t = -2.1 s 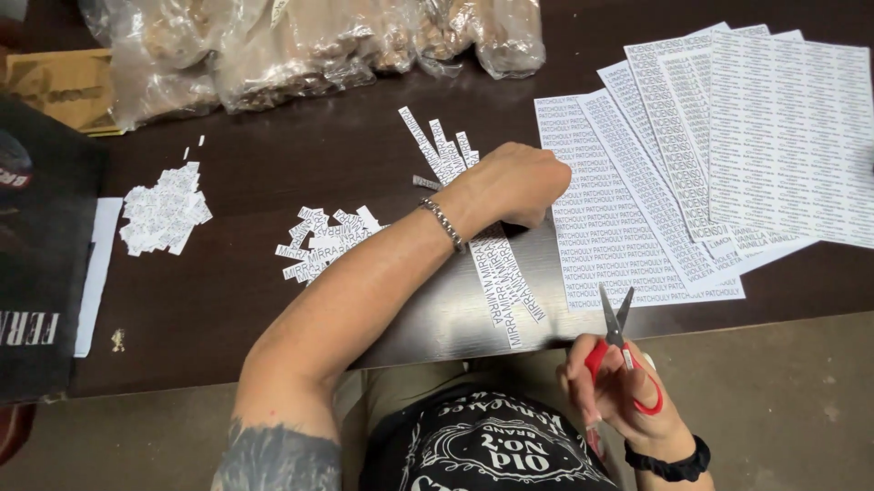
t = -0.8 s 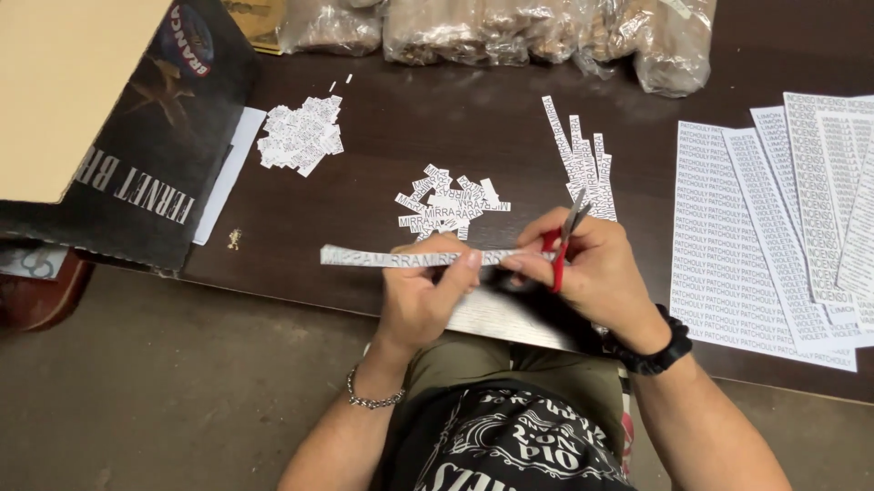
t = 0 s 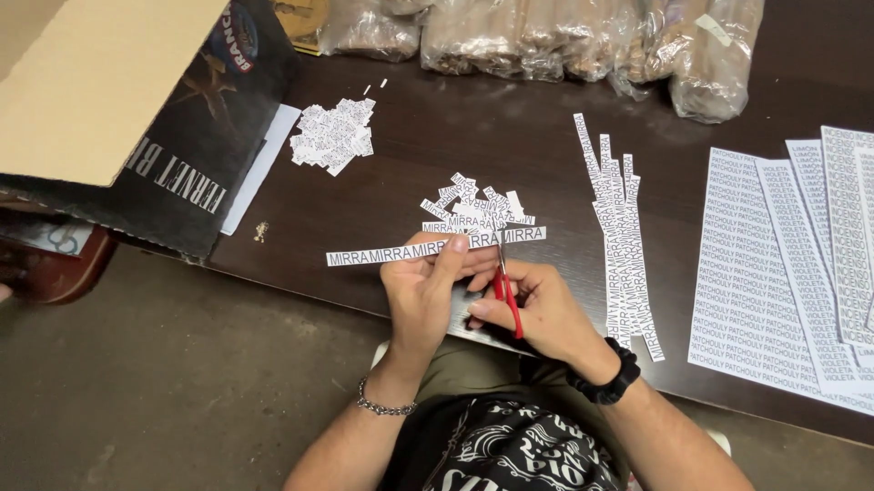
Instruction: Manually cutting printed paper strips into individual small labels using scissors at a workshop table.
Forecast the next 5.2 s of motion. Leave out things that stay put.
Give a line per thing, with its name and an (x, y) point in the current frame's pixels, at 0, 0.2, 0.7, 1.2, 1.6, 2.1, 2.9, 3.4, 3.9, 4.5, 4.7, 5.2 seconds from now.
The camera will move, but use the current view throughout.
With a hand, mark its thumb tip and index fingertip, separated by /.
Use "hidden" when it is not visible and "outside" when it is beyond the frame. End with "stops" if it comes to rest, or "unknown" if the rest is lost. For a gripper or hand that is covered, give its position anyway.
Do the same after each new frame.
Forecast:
red-handled scissors: (504, 276) (506, 276) (519, 274) (562, 245) (497, 276) (494, 275) (562, 240) (495, 279) (495, 278) (563, 240) (570, 237) (500, 274)
MIRRA printed paper strip: (437, 247) (438, 248) (407, 250) (418, 236) (445, 242) (444, 243) (437, 239) (470, 245) (470, 247) (470, 254) (475, 238) (493, 241)
left hand: (464, 236)/(471, 246) (464, 235)/(471, 244) (456, 231)/(462, 239) (437, 231)/(440, 241) (467, 234)/(469, 245) (465, 237)/(467, 246) (443, 236)/(449, 242) (469, 243)/(475, 258) (471, 245)/(476, 261) (480, 254)/(485, 253) (458, 239)/(462, 250) (477, 245)/(482, 257)
right hand: (474, 309)/(475, 291) (467, 310)/(468, 292) (471, 289)/(475, 274) (514, 254)/(515, 233) (463, 308)/(463, 291) (458, 305)/(457, 294) (511, 254)/(516, 233) (464, 312)/(463, 290) (455, 308)/(456, 290) (505, 253)/(522, 230) (512, 250)/(519, 230) (463, 310)/(464, 298)

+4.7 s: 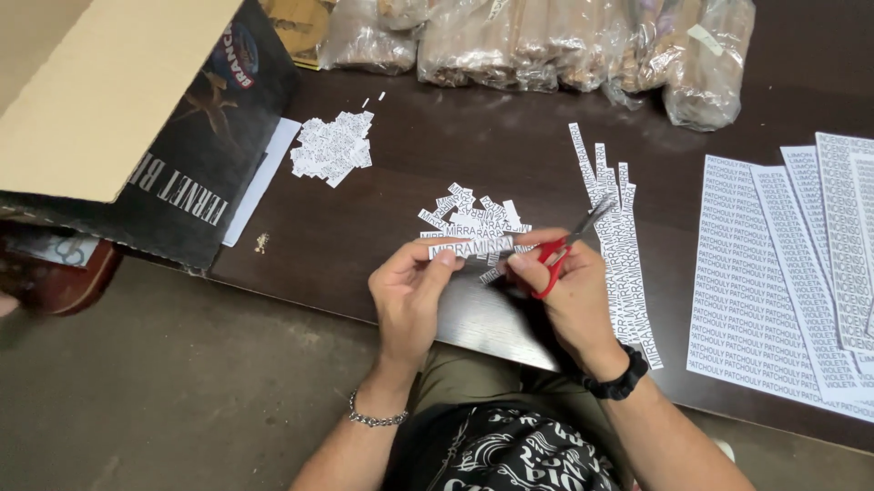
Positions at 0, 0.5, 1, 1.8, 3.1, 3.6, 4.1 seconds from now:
red-handled scissors: (565, 245) (496, 283) (491, 282) (783, 370) (663, 311) (606, 294) (630, 255)
MIRRA printed paper strip: hidden hidden hidden hidden (557, 355) (531, 315) (479, 326)
left hand: (453, 249)/(457, 260) (472, 255)/(478, 267) (462, 254)/(470, 264) (587, 341)/(573, 263) (495, 381)/(513, 393) (524, 344)/(506, 376) (453, 369)/(454, 324)
right hand: (508, 259)/(515, 239) (459, 319)/(461, 307) (453, 313)/(454, 306) (826, 409)/(718, 392) (603, 319)/(616, 296) (543, 299)/(579, 249) (567, 260)/(599, 223)

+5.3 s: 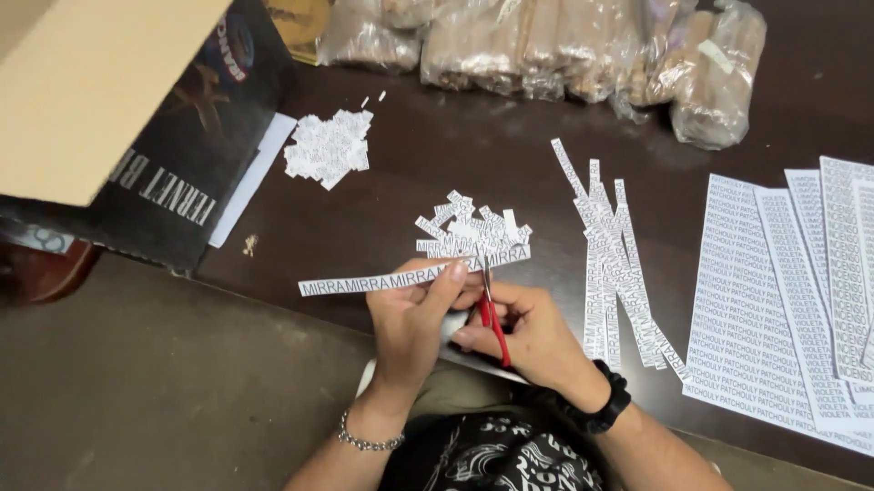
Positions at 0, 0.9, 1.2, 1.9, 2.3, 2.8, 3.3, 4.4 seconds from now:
red-handled scissors: (488, 303) (487, 302) (549, 259) (490, 315) (487, 303) (488, 305) (486, 304) (491, 324)
MIRRA printed paper strip: (415, 276) (387, 276) (401, 282) (408, 259) (434, 270) (435, 274) (434, 273) (438, 267)
left hand: (471, 265)/(473, 271) (460, 259)/(464, 264) (472, 274)/(470, 286) (434, 254)/(444, 256) (461, 265)/(470, 274) (460, 270)/(471, 280) (460, 270)/(470, 282) (443, 264)/(447, 279)
right hand: (455, 341)/(453, 309) (452, 333)/(454, 316) (492, 279)/(504, 244) (454, 354)/(456, 325) (452, 334)/(452, 319) (451, 336)/(453, 319) (451, 335)/(451, 318) (454, 362)/(454, 317)

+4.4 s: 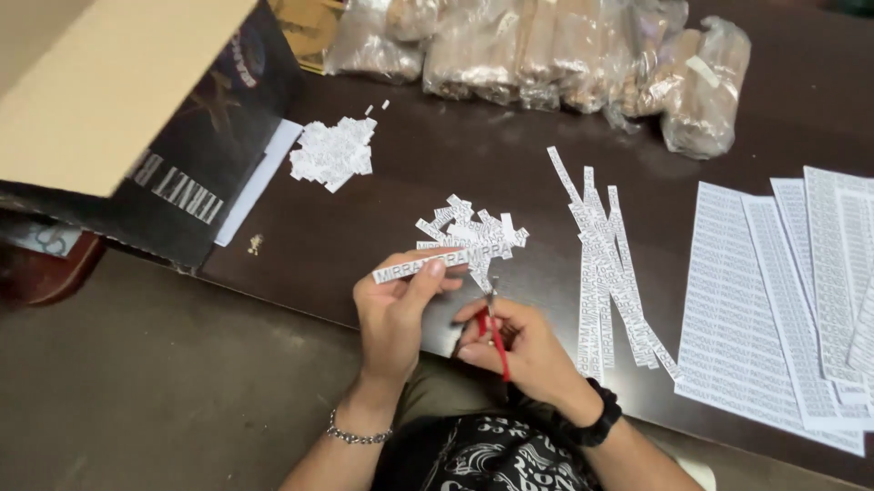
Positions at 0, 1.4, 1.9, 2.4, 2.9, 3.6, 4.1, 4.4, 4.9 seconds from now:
red-handled scissors: (492, 321) (546, 272) (499, 317) (494, 308) (513, 292) (760, 420) (746, 448) (756, 400) (626, 250)
MIRRA printed paper strip: (441, 262) (462, 287) (467, 256) (489, 270) hidden hidden hidden hidden hidden
MIRRA printed paper strip: hidden (599, 236) (599, 236) (599, 236) (599, 236) (599, 236) (587, 240) (598, 236) (581, 241)
left hand: (446, 259)/(450, 274) (484, 285)/(486, 284) (445, 262)/(453, 269) (464, 278)/(469, 285) (467, 257)/(464, 276) (557, 291)/(559, 260) (563, 170)/(568, 141) (557, 165)/(554, 168) (591, 233)/(563, 234)
right hand: (456, 356)/(456, 314) (494, 287)/(508, 257) (464, 353)/(464, 312) (462, 342)/(462, 318) (520, 288)/(478, 316) (766, 443)/(695, 437) (753, 482)/(677, 461) (728, 425)/(683, 410) (577, 248)/(596, 216)

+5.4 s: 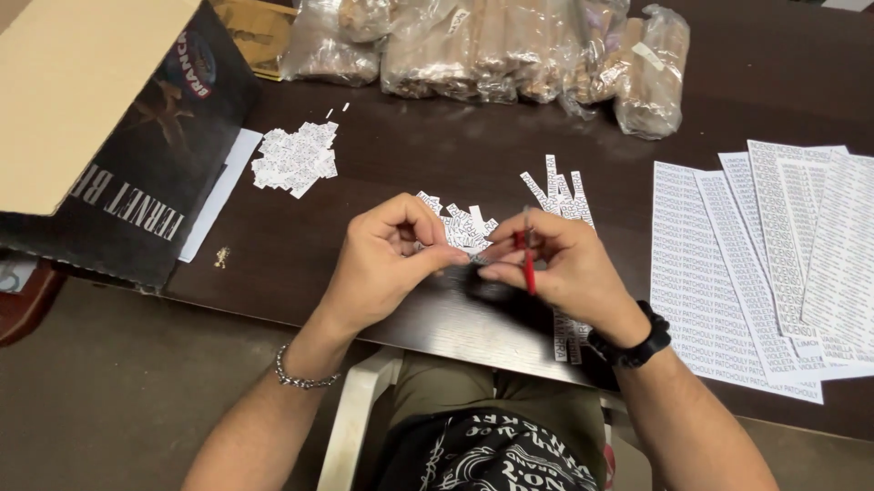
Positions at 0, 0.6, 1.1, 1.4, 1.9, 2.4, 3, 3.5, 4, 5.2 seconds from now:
red-handled scissors: (529, 256) (571, 226) (539, 232) (471, 290) (470, 288) (475, 284) (509, 268) (469, 296) stops
MIRRA printed paper strip: (472, 261) (460, 246) (375, 257) (386, 258) (399, 265) (378, 271) (378, 260) (416, 267) (415, 266) (437, 262)
left hand: (462, 253)/(430, 246) (372, 257)/(344, 243) (411, 244)/(417, 270) (418, 247)/(427, 256) (439, 255)/(439, 265) (431, 255)/(438, 265) (405, 251)/(412, 265) (441, 260)/(446, 269) stops
right hand: (485, 279)/(489, 239) (517, 237)/(535, 213) (483, 253)/(489, 232) (444, 328)/(444, 296) (446, 323)/(444, 302) (441, 310)/(444, 302) (475, 288)/(471, 267) (434, 329)/(439, 319) stops

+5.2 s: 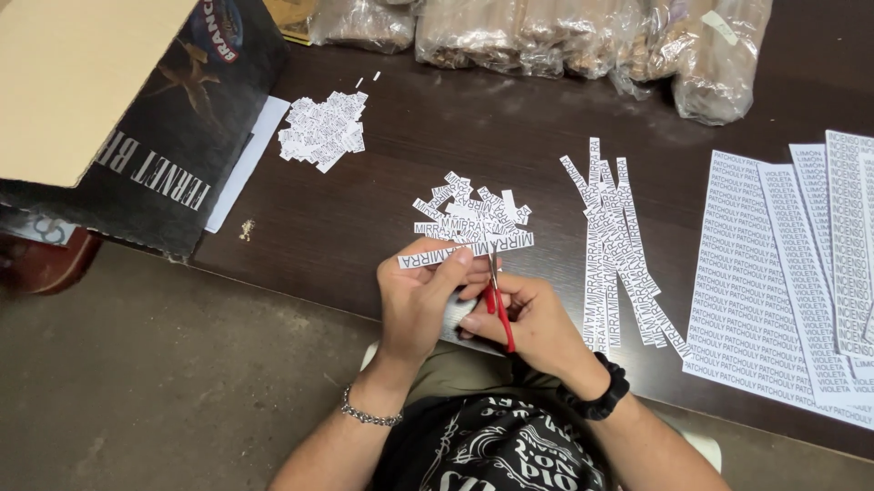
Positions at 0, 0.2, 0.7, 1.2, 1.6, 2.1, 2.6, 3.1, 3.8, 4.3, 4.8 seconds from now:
red-handled scissors: (494, 289) (495, 289) (497, 288) (574, 241) (493, 294) (494, 289) (491, 284) (703, 317) (797, 404) (802, 392) (648, 259)
MIRRA printed paper strip: (466, 251) (467, 251) (443, 255) (477, 259) (479, 244) (487, 247) (464, 252) hidden hidden hidden hidden
MIRRA printed paper strip: (610, 235) (610, 235) (610, 235) (610, 235) (610, 235) (610, 235) (610, 235) (610, 235) (617, 238) (628, 231) (593, 241)
left hand: (472, 252)/(474, 260) (475, 252)/(477, 259) (468, 249)/(472, 260) (473, 265)/(474, 275) (466, 241)/(472, 253) (471, 252)/(476, 258) (471, 250)/(474, 260) (480, 270)/(447, 291) (576, 229)/(595, 239) (597, 195)/(601, 206) (576, 221)/(603, 208)
right hand: (461, 323)/(464, 308) (459, 321)/(467, 314) (461, 315)/(464, 309) (515, 259)/(532, 230) (463, 334)/(460, 298) (460, 321)/(459, 304) (461, 313)/(460, 310) (723, 346)/(662, 343) (811, 454)/(714, 416) (782, 417)/(736, 428) (596, 255)/(615, 238)

